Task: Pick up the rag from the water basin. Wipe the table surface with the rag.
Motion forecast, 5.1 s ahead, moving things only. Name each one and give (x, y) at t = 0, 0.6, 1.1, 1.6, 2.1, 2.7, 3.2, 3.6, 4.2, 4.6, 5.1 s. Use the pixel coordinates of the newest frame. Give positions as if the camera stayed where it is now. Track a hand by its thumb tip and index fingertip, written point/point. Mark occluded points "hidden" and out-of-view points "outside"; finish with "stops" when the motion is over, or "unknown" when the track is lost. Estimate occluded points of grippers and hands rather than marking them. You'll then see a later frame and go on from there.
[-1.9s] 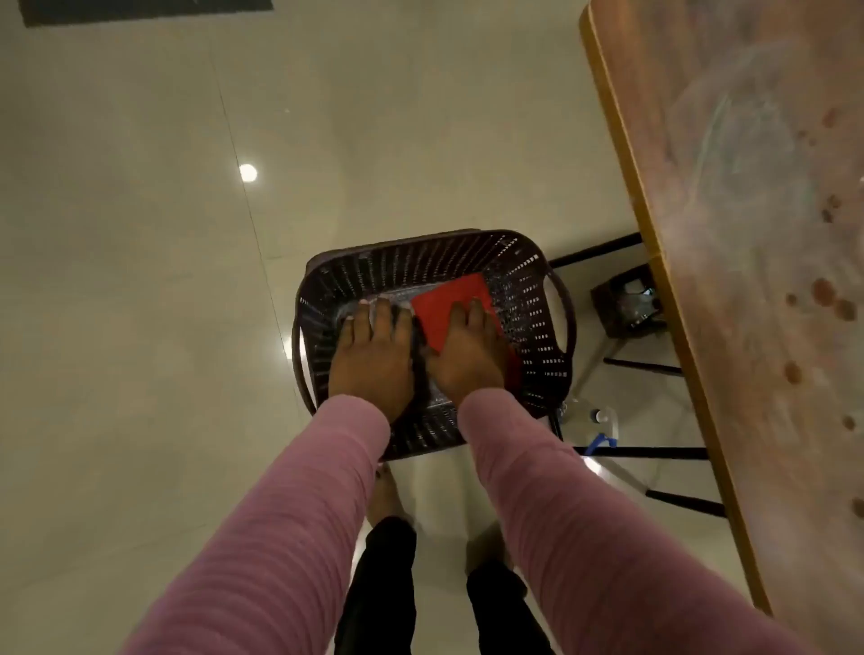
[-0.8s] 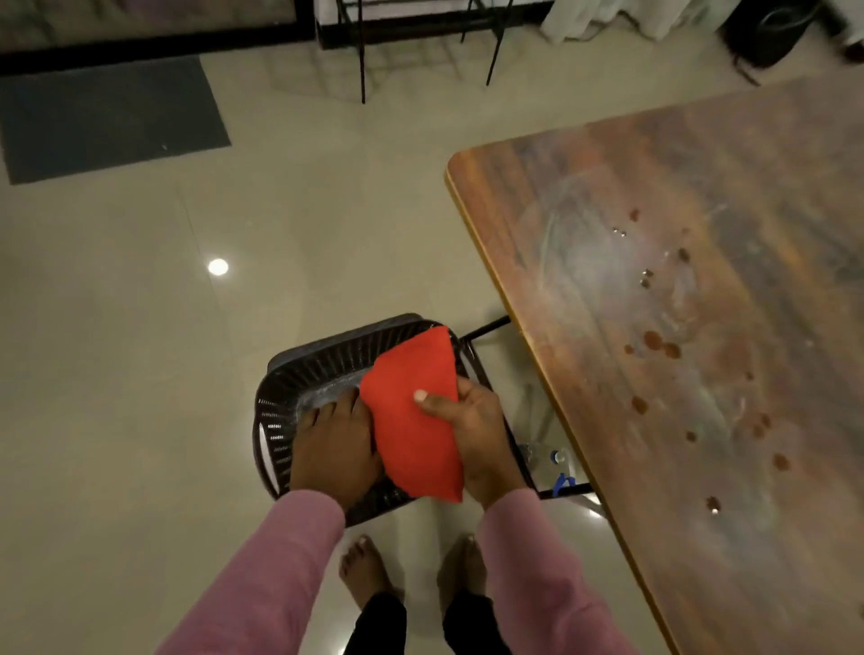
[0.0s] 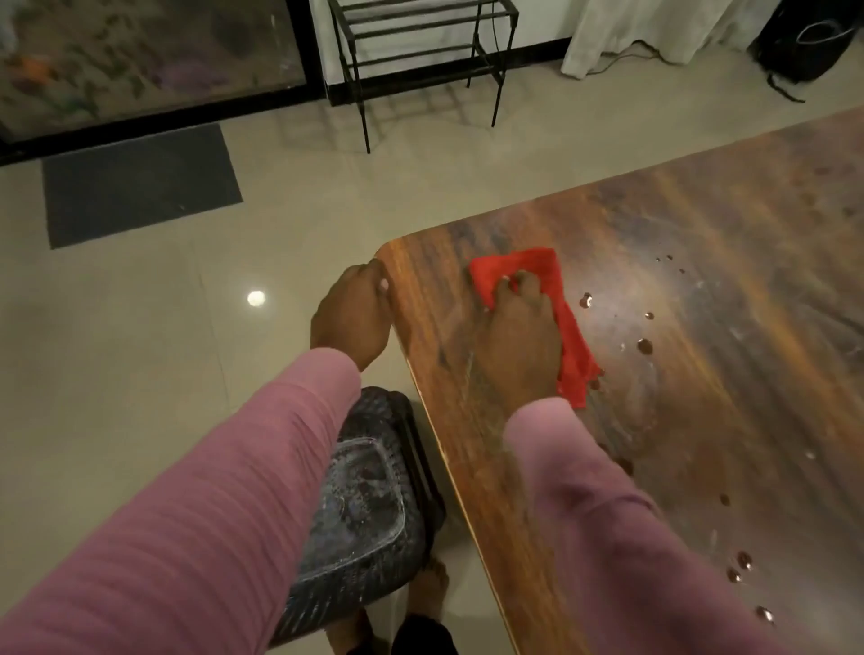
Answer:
red rag: (540, 317) (480, 297) (474, 286) (472, 265) (464, 259) (417, 316) (450, 352) (463, 377) (496, 384) (549, 413) (553, 434)
left hand: (377, 277)/(386, 281) (368, 279)/(376, 267) (366, 279)/(382, 278) (373, 277)/(374, 272) (375, 280)/(381, 278) (343, 323)/(376, 284) (363, 309)/(380, 276) (402, 232)/(393, 219) (433, 251)/(419, 230) stops
right hand: (488, 306)/(500, 288) (432, 296)/(444, 270) (439, 277)/(439, 258) (447, 249)/(446, 239) (444, 239)/(434, 231) (398, 321)/(379, 303) (430, 349)/(419, 328) (412, 407)/(416, 362) (439, 390)/(457, 347) (509, 401)/(518, 368) (521, 429)/(522, 396)

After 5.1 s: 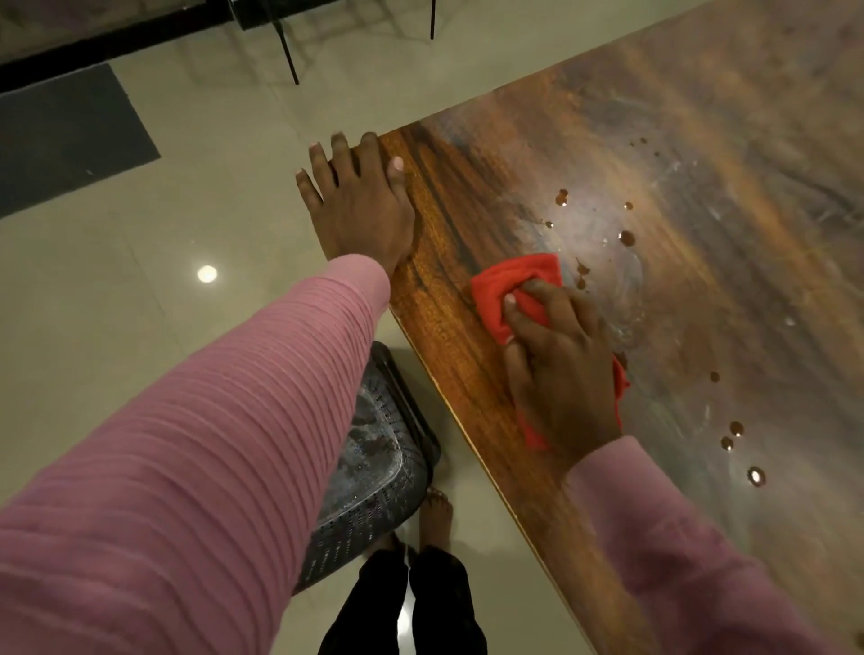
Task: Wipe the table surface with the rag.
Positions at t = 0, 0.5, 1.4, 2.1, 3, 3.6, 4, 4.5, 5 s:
red rag: (544, 340) (567, 378) (563, 489) (641, 491) (656, 573) (669, 592) (681, 592) (698, 607) outside
left hand: (389, 160)/(365, 137) (387, 159)/(365, 137) (461, 305)/(449, 271) (458, 303)/(446, 266) (468, 389)/(458, 344) (497, 431)/(473, 393) (497, 433)/(477, 396) (495, 437)/(477, 398) (539, 511)/(512, 468)
right hand: (510, 338)/(506, 307) (533, 373)/(525, 342) (524, 515)/(504, 470) (611, 479)/(597, 443) (622, 569)/(600, 523) (643, 580)/(619, 538) (654, 595)/(631, 548) (671, 602)/(647, 558) outside

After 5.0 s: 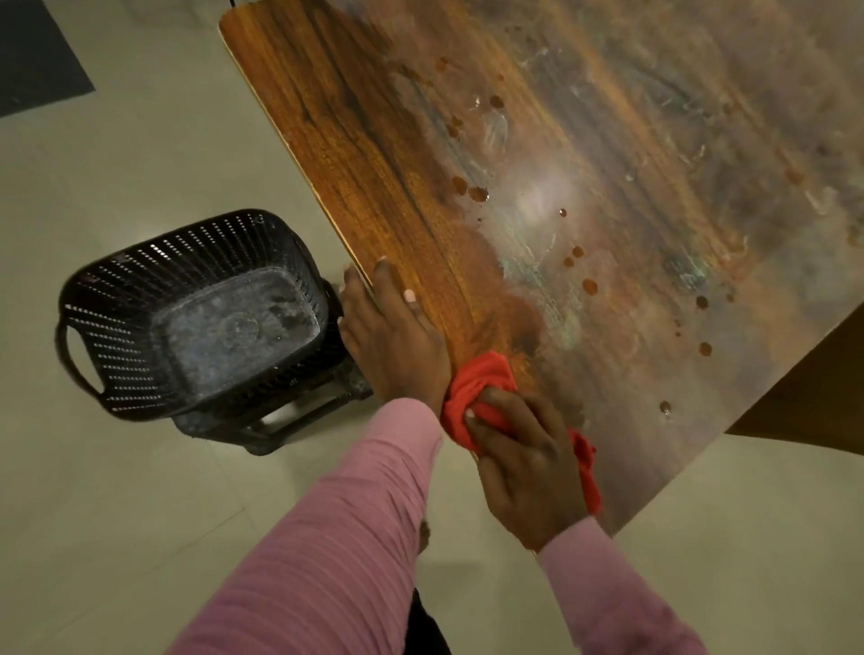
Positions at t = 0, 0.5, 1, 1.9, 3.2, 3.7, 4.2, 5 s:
red rag: (513, 432) (533, 485) (550, 514) (662, 421) (621, 419) (590, 395) (609, 365) (611, 302)
left hand: (403, 295)/(383, 265) (427, 311)/(400, 282) (421, 314)/(393, 284) (523, 361)/(502, 325) (513, 361)/(484, 329) (511, 362)/(484, 331) (459, 276)/(435, 247) (458, 275)/(432, 246)
right hand: (488, 442)/(468, 415) (505, 514)/(481, 482) (531, 540)/(508, 508) (646, 414)/(625, 387) (603, 428)/(573, 400) (568, 402)/(538, 378) (578, 376)/(567, 346) (593, 293)/(582, 273)

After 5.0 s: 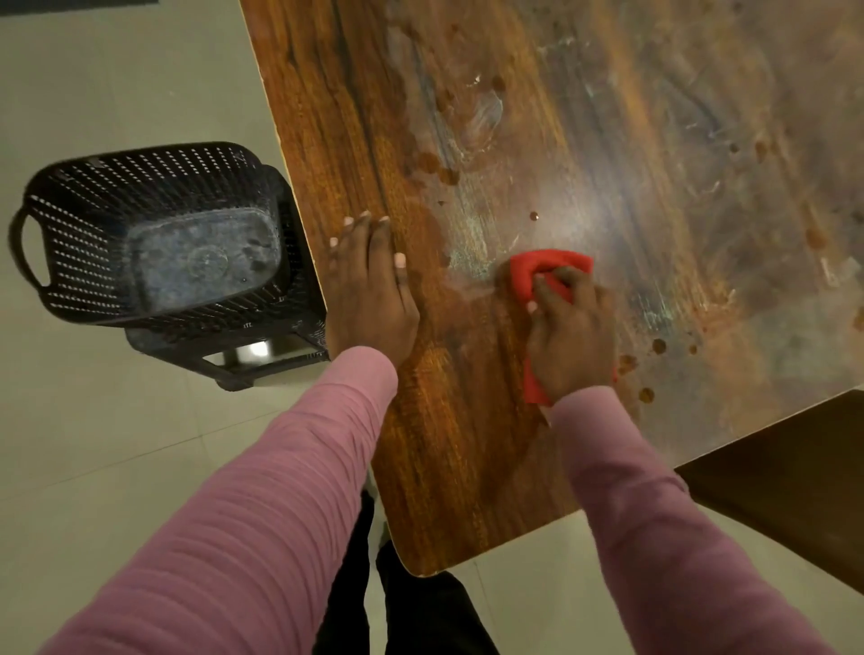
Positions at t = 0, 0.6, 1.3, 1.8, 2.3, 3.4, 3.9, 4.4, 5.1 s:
red rag: (556, 321) (547, 291) (461, 278) (466, 238) (503, 223) (486, 170) (458, 200) (453, 168) (430, 126)
left hand: (391, 253)/(377, 218) (393, 254)/(382, 220) (395, 256)/(379, 222) (394, 254)/(376, 221) (366, 172)/(349, 140) (338, 95)/(320, 60) (340, 95)/(322, 63) (342, 98)/(328, 67) (339, 100)/(319, 67)
right hand: (540, 308)/(536, 284) (528, 272)/(526, 253) (438, 267)/(433, 246) (442, 224)/(432, 208) (482, 204)/(481, 189) (459, 149)/(458, 133) (433, 187)/(431, 170) (430, 147)/(432, 130) (403, 106)/(399, 104)

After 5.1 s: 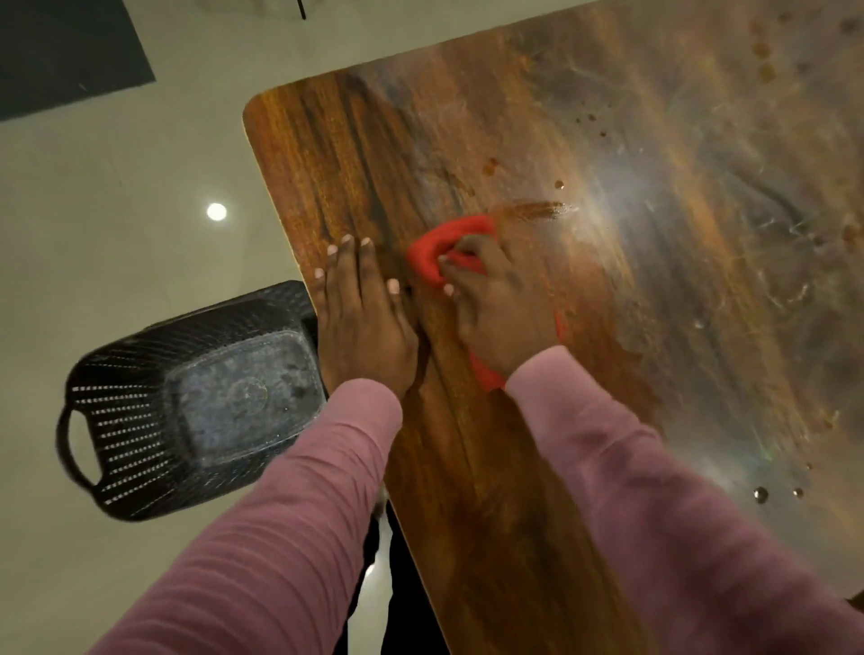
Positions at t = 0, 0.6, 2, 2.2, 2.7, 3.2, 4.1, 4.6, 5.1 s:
red rag: (483, 290) (539, 241) (431, 203) (495, 151) (463, 122) (440, 100) (489, 91) (481, 94) (475, 124)
left hand: (382, 281)/(355, 241) (368, 258)/(351, 221) (335, 135)/(312, 98) (335, 135)/(312, 99) (338, 135)/(312, 98) (340, 140)/(311, 106) stops
right hand: (454, 279)/(444, 264) (517, 212)/(514, 192) (399, 190)/(389, 176) (475, 120)/(475, 107) (442, 91)/(441, 86) (414, 73)/(412, 69) (473, 64)/(468, 58) (468, 69)/(464, 62) (451, 94)/(443, 88)

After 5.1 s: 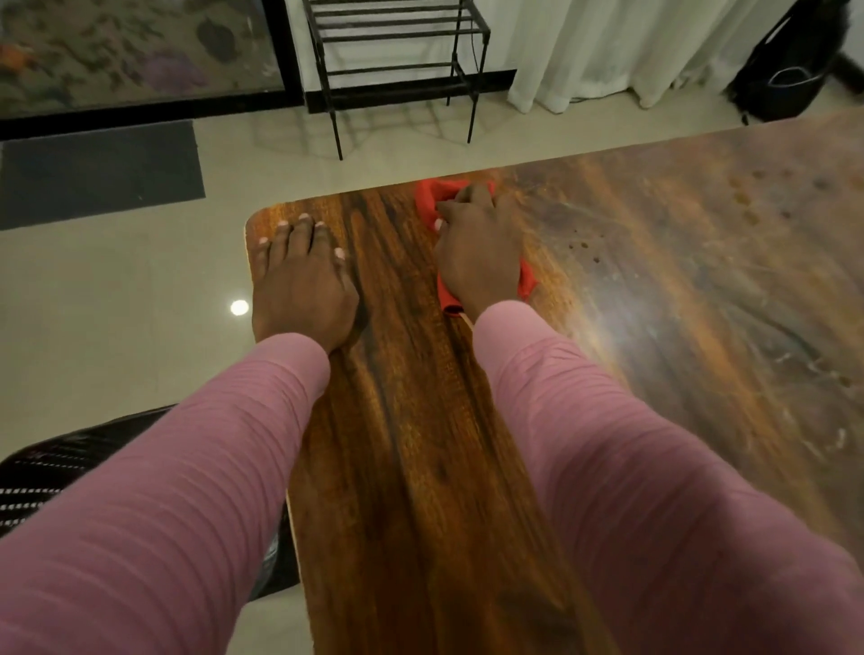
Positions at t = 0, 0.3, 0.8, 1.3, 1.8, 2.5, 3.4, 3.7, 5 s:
red rag: (470, 243) (471, 240) (519, 208) (554, 196) (539, 212) (553, 241) (619, 262) (592, 295) (598, 382)
left hand: (335, 249)/(315, 219) (363, 233)/(338, 212) (429, 214)/(404, 191) (437, 219)/(412, 192) (440, 217)/(415, 192) (436, 219)/(410, 193) (507, 287)/(480, 256) (509, 287)/(483, 253) (516, 349)/(486, 312)
right hand: (447, 216)/(441, 212) (450, 217)/(441, 209) (496, 178)/(487, 173) (531, 176)/(529, 173) (515, 186)/(506, 184) (534, 216)/(520, 212) (603, 238)/(589, 226) (566, 272)/(550, 262) (572, 364)/(554, 344)

